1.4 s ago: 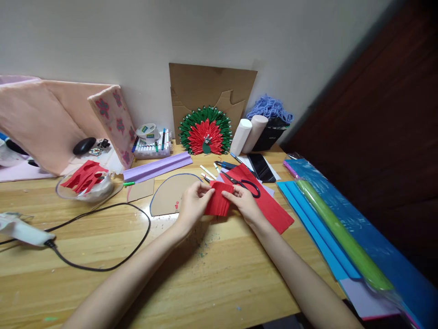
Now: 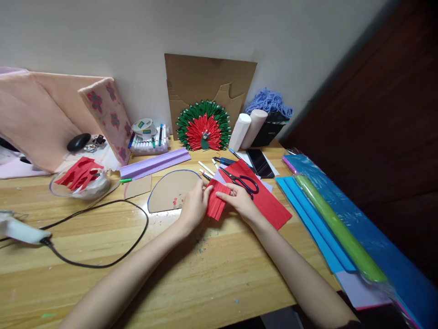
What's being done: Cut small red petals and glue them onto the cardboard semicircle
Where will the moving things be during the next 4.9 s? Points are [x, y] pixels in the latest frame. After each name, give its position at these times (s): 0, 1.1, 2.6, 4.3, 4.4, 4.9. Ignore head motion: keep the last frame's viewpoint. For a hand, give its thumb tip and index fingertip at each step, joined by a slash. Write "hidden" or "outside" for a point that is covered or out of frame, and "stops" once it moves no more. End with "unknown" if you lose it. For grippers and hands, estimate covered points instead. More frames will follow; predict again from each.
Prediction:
folded red crepe paper: [217, 200] [213, 192] [212, 205] [234, 180] [231, 179] [223, 177]
left hand: [210, 187]/[210, 190] [210, 185]/[208, 187] [217, 193]/[211, 195] unknown
right hand: [216, 193]/[215, 188] [219, 191]/[222, 191] [216, 198]/[219, 195] [245, 175]/[243, 181] [245, 175]/[243, 181] [247, 171]/[242, 175]

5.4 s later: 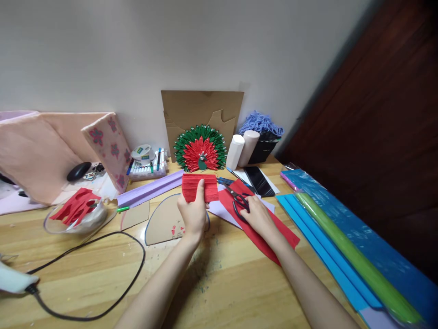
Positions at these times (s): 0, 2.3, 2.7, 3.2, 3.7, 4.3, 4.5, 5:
folded red crepe paper: [200, 188] [203, 194] [188, 187] [190, 188] [195, 191] [201, 194] stops
black-handled scissors: [237, 198] [220, 232] [225, 223] [243, 205] [217, 232] stops
left hand: [202, 181]/[205, 196] [206, 191]/[208, 202] [190, 181]/[194, 192] [191, 182]/[196, 195] [197, 185]/[200, 200] [205, 190]/[206, 203] stops
right hand: [242, 208]/[242, 204] [222, 227]/[203, 235] [231, 210]/[215, 224] [243, 207]/[248, 208] [220, 227]/[204, 239] [227, 223]/[203, 237] [226, 224]/[203, 239] [222, 229]/[210, 237]

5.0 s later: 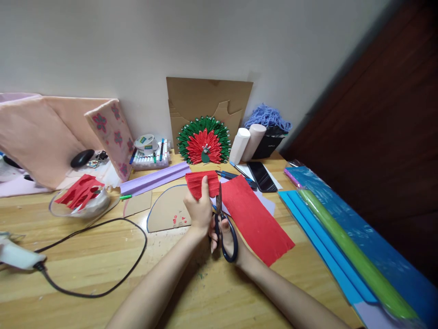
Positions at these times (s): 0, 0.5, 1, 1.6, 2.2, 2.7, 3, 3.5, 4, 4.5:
left hand: [206, 180]/[208, 195] [206, 179]/[207, 186] [207, 180]/[207, 192] [207, 175]/[207, 192] [207, 173]/[207, 187] [213, 175]/[211, 190] [212, 174]/[210, 188] [212, 171]/[206, 184] [208, 174]/[201, 183] [208, 181]/[200, 190]
right hand: [224, 220]/[211, 227] [222, 218]/[211, 228] [224, 216]/[212, 229] [220, 218]/[214, 225] [221, 220]/[214, 225] [232, 216]/[216, 225] [225, 217]/[216, 225] [220, 219]/[217, 225] [225, 223]/[215, 232] [229, 227]/[217, 237]

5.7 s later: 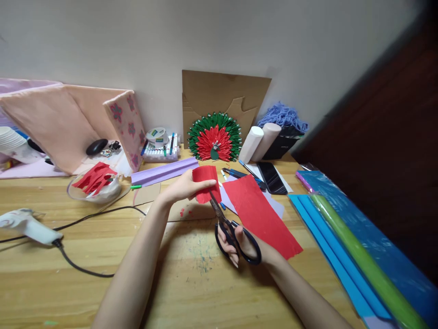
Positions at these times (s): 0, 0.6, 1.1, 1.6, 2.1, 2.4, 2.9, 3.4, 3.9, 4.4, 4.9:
folded red crepe paper: [207, 184] [205, 190] [212, 182] [226, 175] [227, 175] [227, 180] [223, 183] [228, 188] [226, 191] [230, 194] [229, 197]
black-handled scissors: [228, 228] [226, 233] [227, 224] [234, 217] [232, 216] [231, 220] [230, 221] stops
left hand: [218, 183]/[209, 186] [217, 189]/[207, 193] [218, 186]/[212, 193] [225, 185]/[219, 192] [223, 185]/[217, 191] [223, 191]/[219, 195] [217, 192]/[217, 196] [219, 195]/[216, 200] [215, 190]/[210, 195] [218, 195]/[213, 198] [216, 193]/[212, 198]
right hand: [242, 229]/[223, 241] [239, 233]/[220, 247] [242, 227]/[223, 238] [248, 219]/[228, 227] [243, 223]/[226, 228] [247, 223]/[222, 231] [237, 225]/[225, 231] [245, 226]/[220, 233] [235, 229]/[225, 232] [240, 229]/[221, 232] [231, 229]/[223, 231]

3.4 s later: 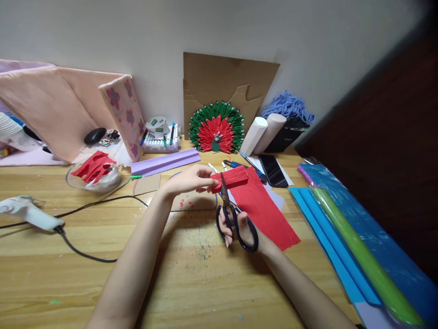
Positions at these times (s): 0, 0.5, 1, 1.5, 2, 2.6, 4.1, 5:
folded red crepe paper: [229, 178] [228, 181] [232, 184] [230, 187] [220, 191] stops
black-handled scissors: [229, 211] [230, 211] [230, 212] [229, 213] [245, 195] [250, 192] [239, 204] [238, 208]
small red crepe paper strip: hidden hidden hidden hidden [227, 190] [235, 197] [225, 172] [221, 173]
left hand: [219, 185]/[216, 190] [215, 181]/[211, 186] [218, 185]/[214, 188] [217, 184]/[213, 189] [228, 191]/[221, 194] [243, 194]/[234, 198] [232, 173]/[229, 175] [226, 177]/[222, 177]
right hand: [245, 216]/[219, 223] [236, 219]/[225, 222] [240, 219]/[221, 222] [231, 219]/[222, 221] [235, 194]/[232, 199] [238, 194]/[237, 196] [259, 197]/[228, 210] [254, 206]/[224, 217]

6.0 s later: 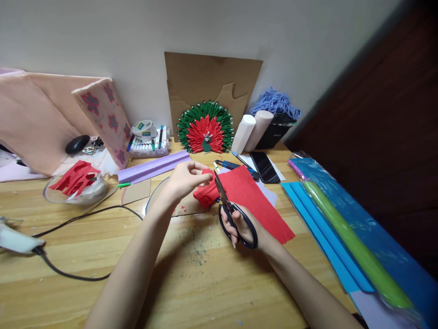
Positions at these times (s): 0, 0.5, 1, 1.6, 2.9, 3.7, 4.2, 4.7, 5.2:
black-handled scissors: [229, 209] [227, 213] [226, 213] [225, 213] [248, 189] [255, 184] [258, 184] stops
small red crepe paper strip: [207, 174] [206, 178] [203, 178] [206, 177] [230, 186] [239, 189] [238, 192] [239, 195] [237, 188]
left hand: [212, 180]/[211, 173] [209, 184]/[205, 172] [206, 184]/[204, 172] [210, 180]/[202, 169] [235, 187]/[226, 176] [242, 187]/[234, 178] [246, 197]/[240, 190] [246, 202]/[241, 198] [241, 187]/[239, 192]
right hand: [235, 212]/[225, 222] [243, 215]/[218, 223] [230, 218]/[223, 224] [239, 216]/[220, 225] [235, 187]/[234, 194] [240, 189]/[240, 190] [244, 185]/[243, 192] [241, 188]/[242, 192] [265, 176]/[241, 190]

